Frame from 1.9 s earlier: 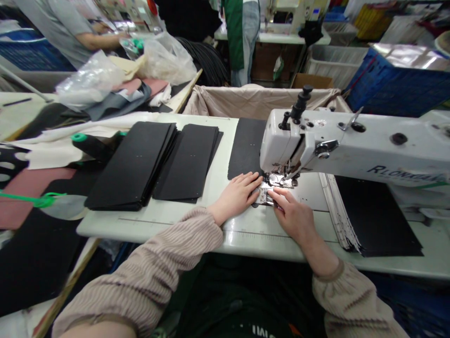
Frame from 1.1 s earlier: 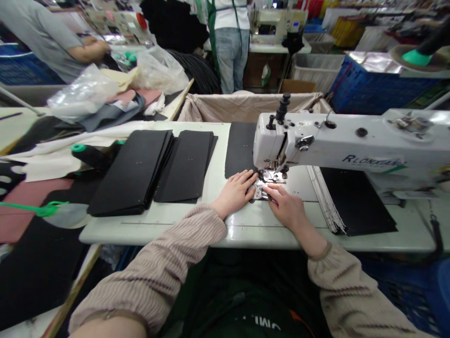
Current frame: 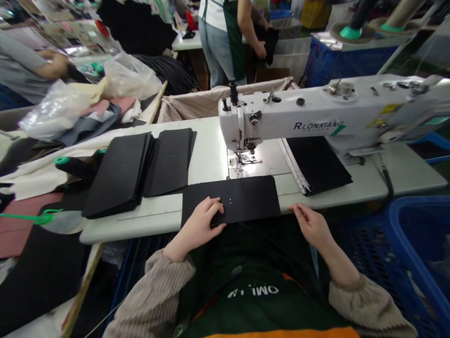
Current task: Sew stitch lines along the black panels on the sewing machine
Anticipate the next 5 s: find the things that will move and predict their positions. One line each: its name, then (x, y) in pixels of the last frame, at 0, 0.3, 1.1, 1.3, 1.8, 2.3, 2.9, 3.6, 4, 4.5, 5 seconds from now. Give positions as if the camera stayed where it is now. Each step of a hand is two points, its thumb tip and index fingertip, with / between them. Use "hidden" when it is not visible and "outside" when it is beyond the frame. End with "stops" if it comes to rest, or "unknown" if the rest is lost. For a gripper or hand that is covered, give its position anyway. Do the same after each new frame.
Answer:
black panel with beige back: (232, 200) (242, 194) (242, 194) (241, 194) (243, 191) (243, 191) (234, 208) (164, 175) (119, 171) stops
purple thread snips: (301, 213) (307, 222) (300, 213) (303, 212) (302, 215) (295, 212) (293, 194) (274, 186) (317, 197) (323, 197) (318, 199)
left hand: (221, 223)/(224, 213) (271, 222)/(274, 206) (290, 209)/(288, 208) (289, 208)/(287, 210) (287, 208)/(286, 208) (286, 220)/(287, 219) (181, 222)/(184, 217) (14, 183)/(42, 176) (120, 193)/(127, 186) (242, 158)/(254, 163) (252, 150)/(258, 154)
right hand: (295, 211)/(290, 210) (300, 218)/(295, 218) (300, 216)/(300, 217) (302, 215)/(303, 216) (301, 217)/(303, 220) (297, 214)/(298, 220) (283, 197)/(281, 195) (262, 187)/(259, 180) (310, 199)/(309, 179) (322, 196)/(315, 183) (320, 197)/(310, 182)

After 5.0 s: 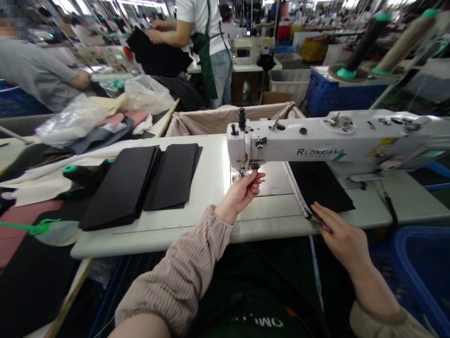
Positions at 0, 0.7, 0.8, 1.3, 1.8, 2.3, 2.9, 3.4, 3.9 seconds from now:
black panel with beige back: (321, 188) (235, 247) (222, 242) (227, 228) (231, 225) (230, 225) (230, 220) (228, 212) (227, 194)
purple thread snips: (322, 224) (252, 214) (249, 198) stops
left hand: (256, 171)/(263, 175) (241, 230)/(246, 213) (226, 226)/(230, 209) (239, 204)/(240, 187) (240, 204)/(242, 187) (240, 203)/(242, 186) (237, 200)/(242, 189) (236, 197)/(242, 188) (235, 196)/(241, 189)
right hand: (324, 222)/(313, 206) (249, 217)/(242, 210) (252, 201)/(245, 192) (250, 197)/(244, 186) stops

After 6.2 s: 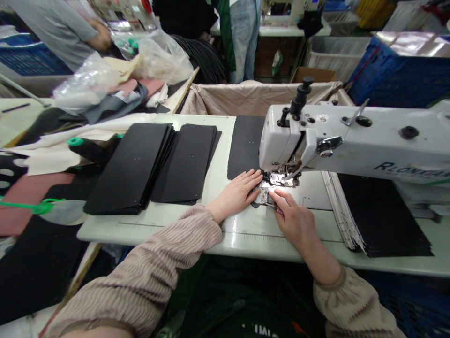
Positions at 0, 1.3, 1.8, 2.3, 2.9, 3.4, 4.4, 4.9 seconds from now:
black panel with beige back: (246, 147) (221, 234) (256, 235) (259, 235) (261, 239) (259, 239) (231, 261) (72, 149)
purple thread snips: (275, 207) (341, 267) (355, 281) (334, 271) (327, 281) (320, 267) (320, 219) (312, 226)
left hand: (259, 192)/(264, 178) (210, 273)/(232, 251) (304, 265)/(315, 254) (315, 268)/(313, 257) (310, 271)/(312, 268) (310, 284)/(311, 281) (144, 220)/(162, 219) outside
right hand: (278, 207)/(271, 192) (332, 262)/(321, 247) (347, 279)/(341, 270) (334, 278)/(331, 274) (327, 284)/(325, 282) (321, 272)/(321, 277) (304, 225)/(302, 218) (300, 228)/(294, 213)

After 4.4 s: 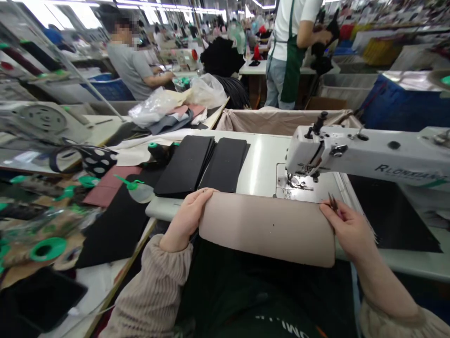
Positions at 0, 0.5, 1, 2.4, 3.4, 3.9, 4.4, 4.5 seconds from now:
black panel with beige back: (267, 227) (192, 145) (184, 163) stops
black panel with beige back: (395, 214) (395, 214) (395, 214) (266, 221) (269, 225) (268, 222) (267, 206) (267, 201)
purple thread snips: (334, 205) (328, 210) hidden (298, 201) stops
left hand: (213, 191)/(219, 195) (135, 149)/(148, 140) (201, 184)/(203, 174) (281, 208)/(287, 191) (284, 207)/(289, 191) (283, 203)/(289, 192) stops

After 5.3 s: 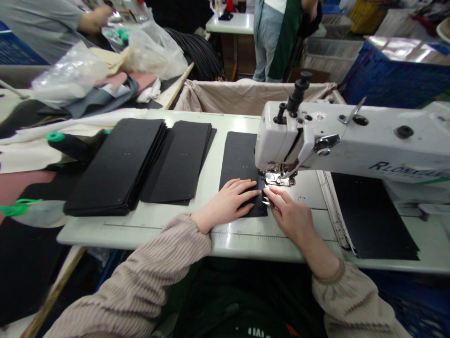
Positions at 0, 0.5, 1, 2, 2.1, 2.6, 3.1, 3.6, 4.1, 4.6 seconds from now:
black panel with beige back: (241, 172) (240, 157) (240, 146) (241, 146) (241, 146) (231, 179) (235, 235) (247, 234) (248, 233) (250, 236)
purple thread snips: (271, 203) (270, 203) (271, 204) (272, 203) (273, 203) (278, 207) (352, 234) (343, 274) (328, 266) (314, 257)
left hand: (252, 205)/(261, 193) (252, 202)/(261, 192) (255, 193)/(259, 180) (255, 193)/(261, 180) (255, 192)/(260, 178) (254, 198)/(244, 180) (211, 275)/(230, 252) (310, 262)/(310, 256) (308, 258)/(303, 259) (311, 266)/(307, 266)
right hand: (274, 205)/(266, 190) (275, 205)/(266, 190) (276, 204)/(267, 190) (275, 205)/(267, 191) (275, 205)/(267, 191) (282, 212)/(274, 198) (344, 233)/(334, 221) (339, 277)/(334, 271) (326, 272)/(326, 272) (318, 264)/(317, 268)

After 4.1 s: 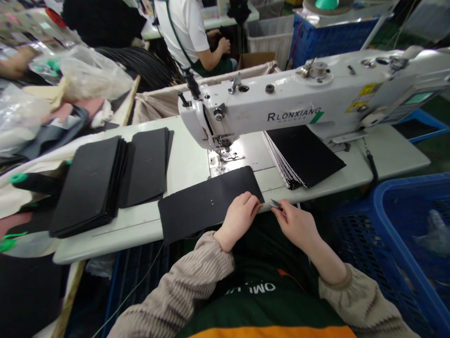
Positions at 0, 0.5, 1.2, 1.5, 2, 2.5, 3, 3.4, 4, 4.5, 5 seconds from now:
black panel with beige back: (210, 202) (209, 202) (190, 220) (188, 226) (163, 220) (211, 227) (235, 226) (245, 228) (251, 240) (247, 252) (248, 248)
purple thread snips: (278, 206) (267, 204) (261, 192) (250, 178) (231, 178) (247, 192) (269, 205) (275, 207) stops
left hand: (260, 205)/(258, 207) (257, 207)/(257, 210) (136, 237)/(141, 230) (115, 222)/(128, 213) (82, 205)/(106, 199) (201, 208)/(206, 192) (238, 212)/(243, 205) (247, 218)/(253, 206) (250, 222)/(254, 217) (245, 214)/(248, 206) (246, 213)/(248, 204)
right hand: (276, 210)/(278, 211) (268, 207)/(272, 211) (250, 197)/(250, 195) (239, 185)/(244, 186) (221, 185)/(228, 186) (237, 198)/(238, 201) (252, 210)/(251, 209) (259, 210)/(259, 214) (261, 216)/(265, 219) (257, 214)/(257, 213) (258, 209)/(263, 198)

